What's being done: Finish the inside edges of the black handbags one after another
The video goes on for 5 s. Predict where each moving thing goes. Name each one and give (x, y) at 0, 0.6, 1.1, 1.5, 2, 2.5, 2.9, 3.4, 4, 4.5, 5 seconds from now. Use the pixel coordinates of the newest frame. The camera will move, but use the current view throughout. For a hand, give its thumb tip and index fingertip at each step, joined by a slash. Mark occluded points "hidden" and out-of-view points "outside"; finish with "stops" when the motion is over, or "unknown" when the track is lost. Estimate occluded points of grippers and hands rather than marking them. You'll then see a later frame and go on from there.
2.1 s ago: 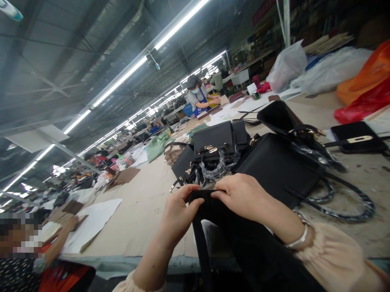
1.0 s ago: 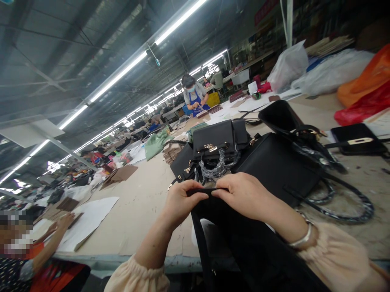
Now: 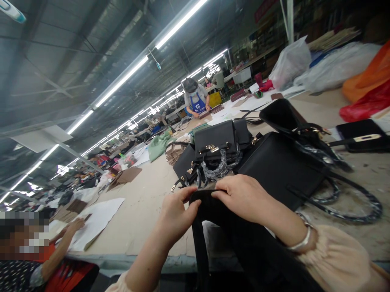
black handbag: (244, 243) (240, 244) (245, 247) (243, 249) (237, 250) (238, 251) (237, 251) (237, 254) (232, 257) stops
left hand: (198, 202)/(199, 191) (194, 194)/(201, 195) (203, 196)/(209, 199) (196, 197)/(204, 194) (190, 198)/(187, 207) (190, 198)/(187, 209) (190, 199)/(186, 212) (201, 200)/(206, 202) (188, 204)/(184, 214) (191, 204)/(185, 217) (190, 205)/(184, 220)
right hand: (215, 191)/(221, 198) (215, 191)/(222, 197) (214, 193)/(220, 199) (213, 193)/(217, 197) (212, 196)/(216, 200) (213, 196)/(217, 201) (213, 197)/(217, 202) (212, 199)/(216, 204) (212, 202)/(216, 208) (214, 200)/(219, 205) (214, 200)/(219, 205)

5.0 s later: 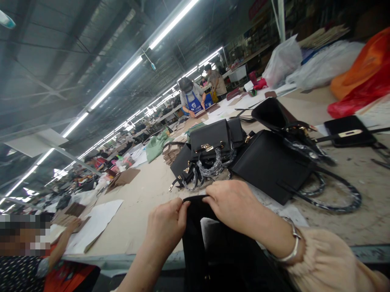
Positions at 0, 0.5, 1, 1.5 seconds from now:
left hand: (185, 202)/(180, 217) (183, 206)/(178, 222) (186, 208)/(180, 223) (181, 211)/(176, 231)

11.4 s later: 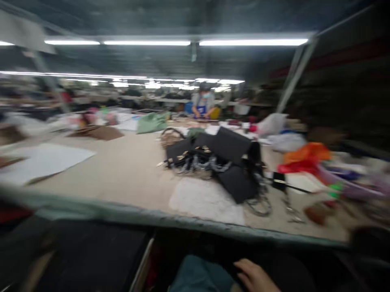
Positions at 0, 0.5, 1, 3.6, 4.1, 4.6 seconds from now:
flat black pad: hidden hidden (253, 263) hidden hidden (176, 276)

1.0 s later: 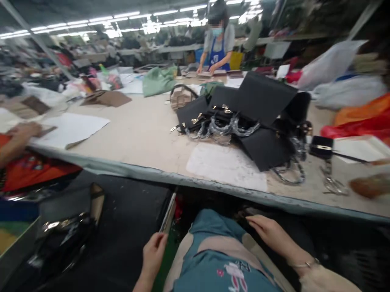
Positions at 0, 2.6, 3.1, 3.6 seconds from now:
flat black pad: (274, 227) hidden hidden (197, 233)
left hand: (168, 234)/(167, 235) outside outside outside/(182, 279)

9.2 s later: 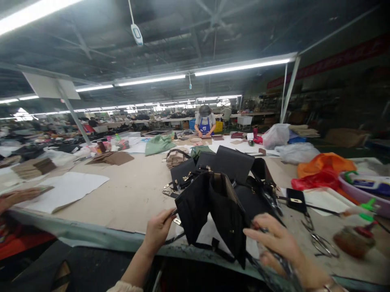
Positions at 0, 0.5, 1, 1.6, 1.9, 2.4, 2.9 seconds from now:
black handbag: (212, 215) (211, 232) (206, 230) (203, 235) (203, 240) (206, 239) (209, 244)
left hand: (176, 216)/(178, 210) (182, 227)/(178, 208) (187, 216)/(186, 209) (186, 223)/(187, 211) (187, 224)/(187, 212) (187, 223)/(186, 213) (187, 225)/(189, 216)
right hand: (265, 255)/(247, 233) outside (258, 286)/(238, 277) (199, 212)/(191, 207) (199, 211)/(192, 211) (197, 215)/(200, 218) (201, 216)/(207, 217)

